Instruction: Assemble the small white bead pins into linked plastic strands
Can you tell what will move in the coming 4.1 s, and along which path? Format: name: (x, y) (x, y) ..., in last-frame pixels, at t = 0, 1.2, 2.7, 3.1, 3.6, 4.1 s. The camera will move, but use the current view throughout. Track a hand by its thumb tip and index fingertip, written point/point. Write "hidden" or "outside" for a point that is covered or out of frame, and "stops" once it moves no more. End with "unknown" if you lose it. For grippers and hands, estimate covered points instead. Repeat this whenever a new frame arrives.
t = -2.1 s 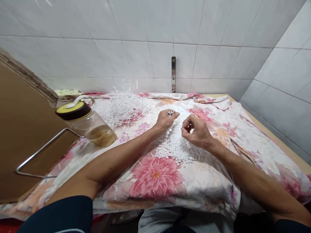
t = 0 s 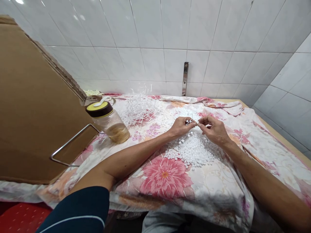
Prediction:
white plastic strand with bead pins: (191, 122) (190, 123) (191, 124) (192, 124) (191, 125) (183, 117)
left hand: (197, 123)/(195, 127) (198, 125)/(194, 129) (198, 126)/(194, 129) (197, 128)/(194, 130) (191, 126)/(191, 129) (194, 117)/(191, 118)
right hand: (198, 124)/(199, 123) (199, 128)/(200, 126) (198, 125)/(198, 123) (199, 127)/(198, 126) (195, 133)/(198, 131) (198, 124)/(198, 123)

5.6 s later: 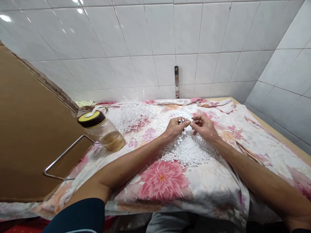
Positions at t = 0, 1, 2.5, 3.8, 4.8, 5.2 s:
white plastic strand with bead pins: (183, 122) (183, 123) (174, 117) (187, 126) (189, 123) (191, 124)
left hand: (192, 122)/(189, 124) (193, 121)/(189, 125) (182, 113)/(180, 119) (193, 129)/(194, 125) (190, 128)/(192, 122) (191, 126)/(193, 123)
right hand: (189, 123)/(193, 120) (189, 125)/(192, 121) (190, 125)/(192, 124) (190, 125)/(191, 125) (194, 117)/(197, 121) (193, 118)/(195, 122)

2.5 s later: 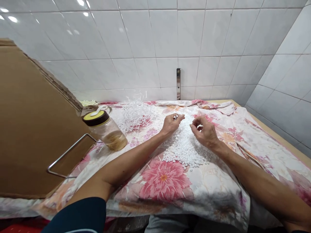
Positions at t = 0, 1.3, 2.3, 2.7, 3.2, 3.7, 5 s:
white plastic strand with bead pins: (176, 118) (189, 127) (191, 124) (192, 125) (186, 123) stops
left hand: (184, 114)/(182, 120) (194, 130)/(196, 126) (191, 129)/(193, 123) (193, 127)/(194, 124) (194, 121)/(188, 126) (193, 123)/(188, 128) (195, 124)/(189, 129)
right hand: (192, 125)/(194, 125) (191, 126)/(192, 126) (196, 118)/(198, 122) (194, 119)/(196, 123) (192, 123)/(195, 124) (192, 124)/(195, 123) (190, 126)/(193, 126)

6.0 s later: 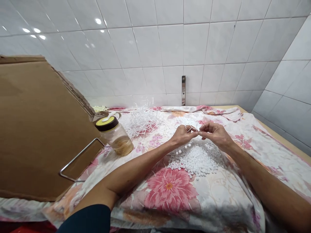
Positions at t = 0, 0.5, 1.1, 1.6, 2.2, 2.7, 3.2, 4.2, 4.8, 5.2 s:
white plastic strand with bead pins: (191, 130) (192, 129) (193, 130) (180, 124) (187, 129) (188, 129) (182, 124) (186, 126) (186, 127) (187, 130)
left hand: (199, 133)/(197, 134) (198, 133)/(198, 135) (196, 134)/(197, 135) (191, 122)/(189, 125) (200, 129)/(194, 133) (198, 129)/(194, 133) (195, 123)/(192, 125) (198, 125)/(194, 128) (198, 125)/(192, 131) (200, 127)/(195, 131)
right hand: (197, 133)/(201, 131) (196, 132)/(200, 132) (199, 133)/(202, 134) (196, 133)/(199, 133) (196, 130)/(198, 131) (198, 133)/(199, 133) (199, 132)/(201, 131) (195, 127)/(197, 129) (195, 129)/(198, 130) (197, 127)/(198, 129)

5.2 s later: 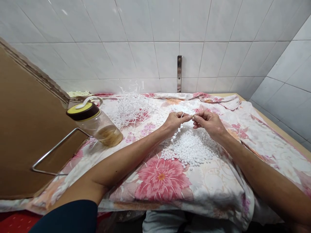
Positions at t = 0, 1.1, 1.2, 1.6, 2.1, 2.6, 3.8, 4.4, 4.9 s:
white plastic strand with bead pins: (182, 119) (183, 119) (183, 118) (182, 118) (175, 112) (181, 120) (182, 117) (182, 117) (178, 114)
left hand: (196, 116)/(190, 121) (195, 116)/(190, 121) (195, 117)/(190, 121) (192, 117)/(189, 121) (188, 110)/(184, 113) (194, 114)/(194, 114) (194, 114)/(190, 119) (195, 116)/(189, 120) (187, 114)/(183, 118)
right hand: (193, 116)/(194, 119) (191, 120)/(195, 123) (191, 120)/(196, 123) (191, 122)/(194, 124) (189, 128)/(190, 127) (191, 117)/(190, 120) (189, 119)/(194, 123) (189, 119)/(194, 124) (188, 130)/(190, 130)

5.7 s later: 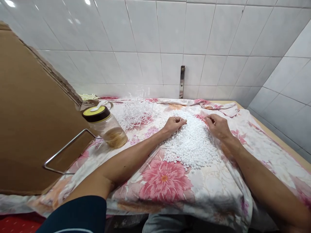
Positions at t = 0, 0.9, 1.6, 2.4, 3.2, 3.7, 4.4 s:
right hand: (207, 118)/(205, 120) (212, 122)/(212, 126) (213, 119)/(213, 121) (213, 119)/(213, 121) (212, 120)/(213, 123) (212, 121)/(212, 124) (211, 123)/(211, 127)

